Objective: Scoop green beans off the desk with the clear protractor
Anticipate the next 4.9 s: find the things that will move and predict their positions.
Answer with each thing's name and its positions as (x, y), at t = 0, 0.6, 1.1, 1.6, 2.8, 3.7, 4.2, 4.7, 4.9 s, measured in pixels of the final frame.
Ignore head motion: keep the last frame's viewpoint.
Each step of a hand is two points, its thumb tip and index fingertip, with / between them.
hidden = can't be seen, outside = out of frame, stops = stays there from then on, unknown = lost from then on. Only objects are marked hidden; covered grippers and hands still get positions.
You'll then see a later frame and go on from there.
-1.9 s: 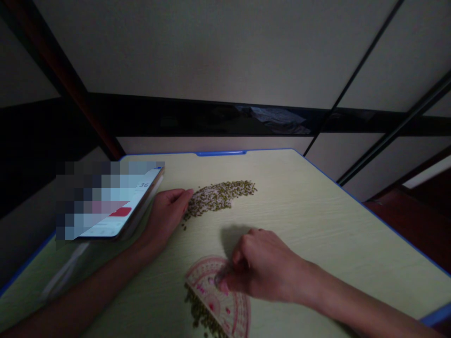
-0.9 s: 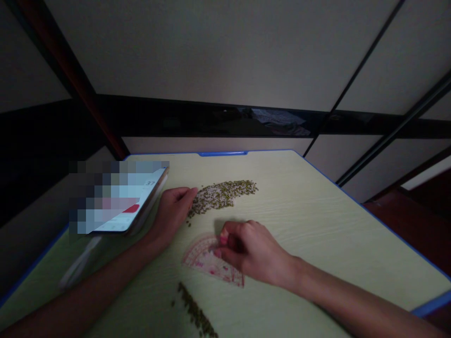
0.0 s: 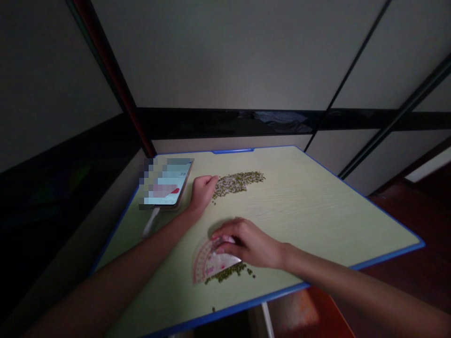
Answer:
clear pink-marked protractor: (214, 259) (240, 241) (240, 256) (223, 258) (216, 291) (210, 248) (204, 285) (208, 293) (208, 295)
bunch of green beans: (229, 273) (230, 285) (230, 286) (224, 293) (224, 314) hidden hidden hidden hidden
right hand: (215, 251)/(210, 247) (244, 237)/(239, 231) (247, 249)/(242, 242) (229, 250)/(221, 242) (221, 279)/(209, 274) (216, 242)/(206, 236) (208, 271)/(194, 267) (212, 280)/(197, 275) (214, 282)/(197, 278)

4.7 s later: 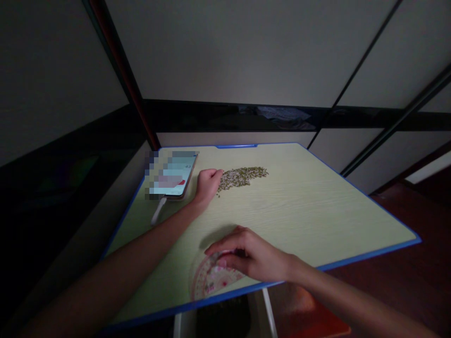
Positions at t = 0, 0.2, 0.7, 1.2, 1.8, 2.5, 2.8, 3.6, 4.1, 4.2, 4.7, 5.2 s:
clear pink-marked protractor: (214, 277) (215, 279) (256, 186) (226, 198) (250, 192) (264, 190) (231, 199) (255, 198) (275, 163) (276, 162) (277, 168) (275, 172)
left hand: (221, 171)/(217, 183) (222, 171)/(217, 183) (215, 168)/(211, 180) (211, 167)/(207, 178) (213, 167)/(207, 179) (213, 167)/(209, 178) stops
right hand: (217, 266)/(203, 261) (220, 267)/(204, 264) (264, 181)/(259, 178) (228, 197)/(232, 193) (252, 189)/(260, 193) (267, 188)/(277, 193) (234, 197)/(241, 200) (255, 195)/(265, 199) (279, 164)/(282, 168) (278, 161)/(280, 165) (276, 168)/(279, 168) (274, 173)/(279, 172)

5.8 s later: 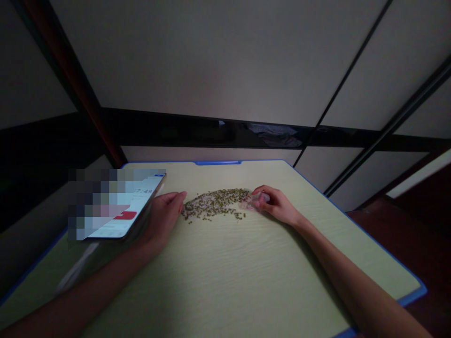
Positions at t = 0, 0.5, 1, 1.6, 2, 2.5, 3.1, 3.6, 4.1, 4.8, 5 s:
clear pink-marked protractor: (254, 202) (252, 206) (251, 209) (251, 217) (249, 215) (253, 208) (252, 206) (249, 212) (252, 218) (249, 214) (248, 216)
right hand: (253, 203)/(251, 198) (253, 208)/(248, 202) (253, 211)/(246, 204) (252, 220)/(246, 215) (249, 218)/(243, 213) (253, 209)/(249, 205) (253, 207)/(247, 201) (251, 213)/(244, 207) (252, 219)/(246, 216) (250, 215)/(243, 210) (250, 218)/(243, 212)

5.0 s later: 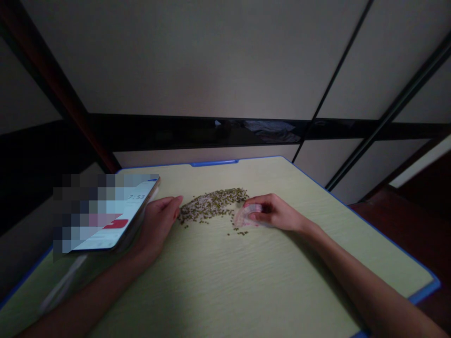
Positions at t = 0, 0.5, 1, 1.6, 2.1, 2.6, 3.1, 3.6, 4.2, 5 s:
clear pink-marked protractor: (247, 216) (248, 216) (245, 220) (248, 213) (247, 212) (242, 212) (227, 229) (231, 225) (237, 250) (238, 218)
small bunch of green beans: (241, 233) (241, 233) (241, 233) (241, 233) (241, 233) (241, 233) (235, 242) (234, 252) (228, 258) (217, 274)
right hand: (248, 218)/(242, 212) (249, 217)/(242, 212) (246, 220)/(240, 216) (249, 214)/(243, 209) (248, 212)/(242, 208) (244, 213)/(239, 207) (232, 229)/(224, 223) (237, 227)/(231, 221) (235, 245)/(232, 235) (241, 218)/(241, 210)

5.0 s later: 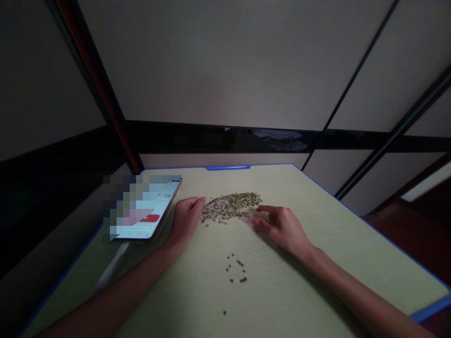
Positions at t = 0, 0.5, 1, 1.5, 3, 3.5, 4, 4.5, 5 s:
clear pink-marked protractor: (254, 220) (251, 219) (241, 220) (234, 216) (218, 247) (214, 266) (236, 239) (258, 261) (245, 265)
small bunch of green beans: (236, 269) (236, 269) (236, 269) (236, 269) (231, 268) (231, 280) stops
right hand: (257, 219)/(256, 212) (255, 220)/(250, 212) (245, 221)/(239, 213) (236, 217)/(231, 210) (223, 250)/(215, 241) (221, 270)/(216, 267) (235, 240)/(229, 236) (257, 256)/(250, 242) (250, 264)/(247, 246)

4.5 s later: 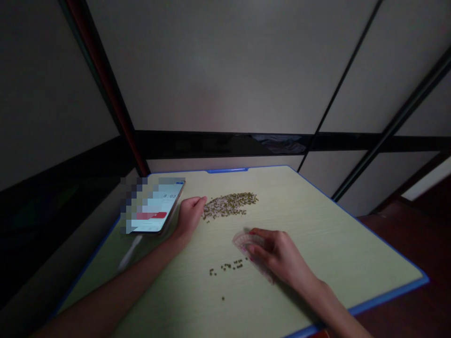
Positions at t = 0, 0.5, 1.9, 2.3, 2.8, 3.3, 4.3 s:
clear pink-marked protractor: (252, 252) (241, 255) (206, 302) (202, 321) (199, 337) outside outside
small bunch of green beans: (228, 267) (227, 269) (206, 326) outside outside outside hidden
right hand: (251, 246)/(246, 236) (245, 254)/(243, 240) (208, 308)/(199, 293) (205, 331)/(193, 313) outside/(193, 337) outside outside

